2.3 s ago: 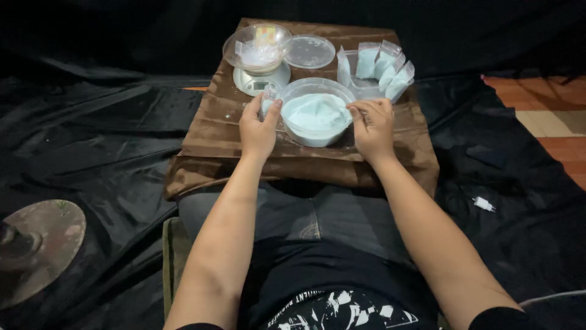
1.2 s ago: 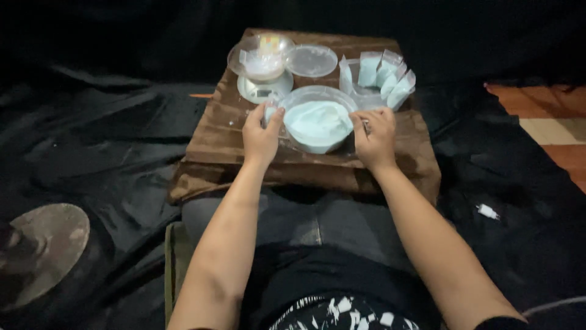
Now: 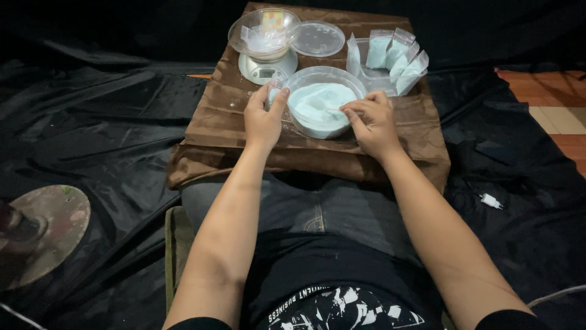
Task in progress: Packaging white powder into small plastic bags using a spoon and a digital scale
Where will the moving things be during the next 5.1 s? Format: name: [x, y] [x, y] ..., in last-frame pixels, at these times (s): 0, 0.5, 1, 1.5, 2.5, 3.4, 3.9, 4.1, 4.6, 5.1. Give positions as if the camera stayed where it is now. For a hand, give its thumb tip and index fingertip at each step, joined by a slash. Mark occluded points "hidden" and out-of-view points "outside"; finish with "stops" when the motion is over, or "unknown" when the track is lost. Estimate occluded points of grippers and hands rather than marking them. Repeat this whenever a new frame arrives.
white plastic spoon: [338, 110] [352, 99] [335, 111] [341, 106] [350, 102] [358, 94] [350, 89] [345, 91] [336, 97] [353, 86]
small clear zip bag: [275, 93] [275, 92] [275, 93] [275, 91] [276, 93] [282, 99] [288, 100] [290, 101] [290, 102] [309, 82]
left hand: [286, 90]/[275, 83] [286, 90]/[276, 83] [287, 91]/[276, 83] [287, 90]/[275, 85] [288, 92]/[276, 84] [299, 104]/[282, 85] [306, 102]/[289, 85] [307, 106]/[292, 86] [307, 107]/[292, 86] [316, 92]/[308, 67]
right hand: [345, 109]/[343, 110] [360, 99]/[355, 101] [347, 109]/[344, 109] [348, 107]/[345, 106] [360, 98]/[355, 98] [379, 87]/[372, 89] [376, 86]/[368, 87] [369, 87]/[362, 87] [354, 96]/[348, 94] [372, 91]/[365, 87]

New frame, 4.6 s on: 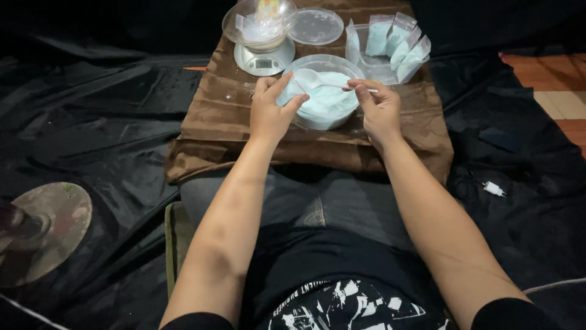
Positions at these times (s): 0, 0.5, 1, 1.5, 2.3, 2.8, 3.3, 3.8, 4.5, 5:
white plastic spoon: [336, 85] [352, 74] [356, 86] [358, 87] [360, 91] [364, 84] [369, 75] stops
small clear zip bag: [288, 93] [307, 70] [311, 69] [314, 68] [300, 59] [336, 53] outside [381, 30] [364, 30] [366, 31]
left hand: [306, 97]/[290, 75] [315, 81]/[306, 55] [316, 76]/[310, 63] [313, 77]/[306, 69] [293, 35]/[313, 34] [348, 64]/[339, 43] outside [305, 13]/[293, 12] [287, 11]/[275, 8] [271, 16]/[272, 6]
right hand: [354, 84]/[348, 82] [373, 78]/[366, 75] [373, 78]/[362, 81] [378, 80]/[374, 75] [400, 76]/[419, 66] [336, 80]/[339, 53] [344, 11]/outside [373, 45]/[392, 42] [363, 46]/[374, 37] [401, 45]/[391, 44]

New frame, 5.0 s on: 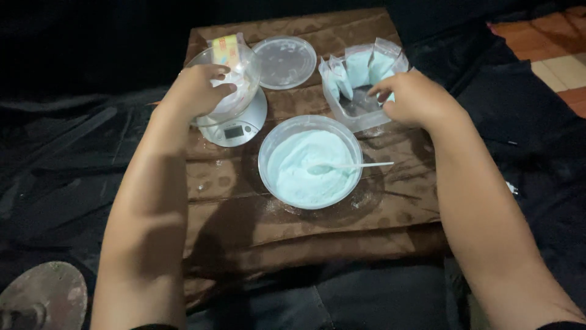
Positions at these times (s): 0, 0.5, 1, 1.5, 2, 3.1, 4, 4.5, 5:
white plastic spoon: [352, 166] [352, 166] [352, 166] [352, 166] [352, 166] [354, 137] [337, 172] [323, 166] [349, 156]
small clear zip bag: hidden [232, 89] [200, 74] [276, 151] [286, 184] [252, 188] [250, 186] [247, 189] [237, 191]
left hand: [229, 87]/[227, 72] [237, 99]/[239, 79] [212, 77]/[190, 65] [255, 143]/[239, 139] [297, 199]/[279, 152] [274, 197]/[241, 168] [275, 193]/[239, 166] [273, 191]/[238, 166] [263, 193]/[219, 167]
right hand: [387, 102]/[375, 98] [397, 93]/[378, 76] [391, 96]/[380, 78] [315, 194]/[316, 137] [304, 199]/[309, 148] [362, 131]/[363, 131] [337, 166]/[334, 166] [326, 159]/[326, 160] [344, 153]/[345, 153]

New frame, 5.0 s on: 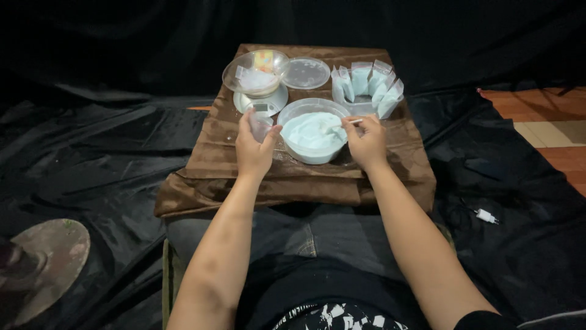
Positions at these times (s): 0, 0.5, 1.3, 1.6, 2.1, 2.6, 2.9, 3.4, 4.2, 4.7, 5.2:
white plastic spoon: [345, 124] [351, 115] [343, 119] [343, 128] [349, 115] [346, 127] [347, 118] [343, 119] [353, 115] [349, 123] [355, 114]
small clear zip bag: [261, 126] [271, 128] [308, 122] [296, 116] [304, 123] [300, 120] [299, 120] [303, 124] [302, 122] [296, 118] [299, 118]
left hand: [280, 125]/[251, 109] [289, 128]/[266, 112] [319, 132]/[310, 108] [308, 128]/[293, 98] [314, 135]/[305, 111] [308, 130]/[298, 107] [308, 132]/[298, 107] [313, 134]/[305, 110] [313, 132]/[301, 110] [313, 121]/[296, 100] [315, 127]/[299, 102]
right hand: [342, 121]/[343, 121] [360, 113]/[358, 113] [354, 115]/[351, 111] [342, 121]/[344, 120] [363, 108]/[359, 108] [344, 121]/[346, 121] [360, 113]/[359, 112] [352, 119]/[351, 114] [367, 110]/[363, 108] [354, 119]/[352, 117] [371, 112]/[367, 109]

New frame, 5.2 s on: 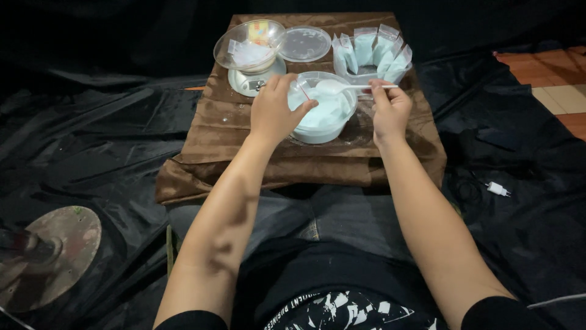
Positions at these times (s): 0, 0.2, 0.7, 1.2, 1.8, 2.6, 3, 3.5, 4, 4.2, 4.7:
white plastic spoon: [357, 87] [349, 89] [347, 94] [355, 88] [348, 97] [342, 94] [334, 108] [334, 108] [341, 107] [347, 106] [338, 106]
small clear zip bag: [297, 95] [300, 99] [293, 96] [300, 100] [298, 100] [301, 101] [284, 101] [276, 98] stops
left hand: [314, 104]/[295, 78] [315, 110]/[298, 84] [311, 100]/[291, 79] [315, 109]/[298, 88] [311, 111]/[295, 88] [311, 113]/[299, 90] [303, 99]/[284, 83] [295, 95]/[274, 81] stops
right hand: [375, 84]/[370, 82] [366, 85]/[361, 83] [355, 93]/[354, 90] [368, 85]/[366, 82] [350, 94]/[349, 93] [357, 90]/[352, 87] [337, 105]/[336, 98] [334, 107]/[332, 103] [343, 102]/[338, 102] [346, 97]/[343, 96] [338, 104]/[336, 102]

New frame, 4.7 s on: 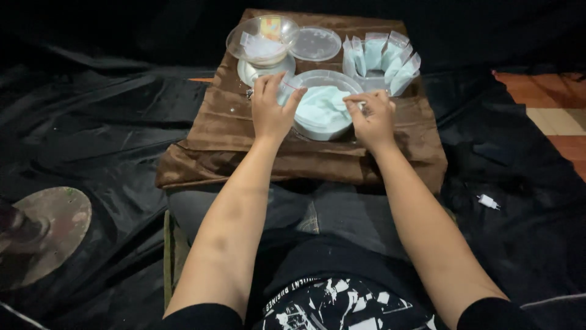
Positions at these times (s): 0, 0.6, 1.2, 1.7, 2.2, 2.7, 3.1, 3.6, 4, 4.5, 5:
white plastic spoon: [349, 105] [363, 98] [336, 120] [352, 112] [351, 98] [351, 101] [356, 98] [357, 87] [340, 89] [353, 102] [347, 103]
small clear zip bag: [285, 93] [286, 93] [286, 93] [287, 91] [287, 93] [287, 94] [293, 99] [298, 101] [297, 101] [293, 89] [286, 85]
left hand: [307, 90]/[286, 75] [308, 91]/[287, 74] [307, 91]/[287, 75] [304, 88]/[288, 73] [303, 90]/[287, 75] [302, 90]/[287, 76] [312, 99]/[297, 79] [319, 107]/[303, 83] [315, 106]/[301, 85] [308, 92]/[294, 73] [300, 88]/[282, 69]
right hand: [348, 103]/[347, 101] [374, 94]/[372, 96] [342, 115]/[339, 117] [361, 108]/[354, 111] [363, 93]/[356, 91] [361, 98]/[356, 98] [367, 91]/[363, 94] [375, 82]/[369, 84] [353, 85]/[347, 87] [364, 94]/[358, 96] [355, 99]/[352, 97]

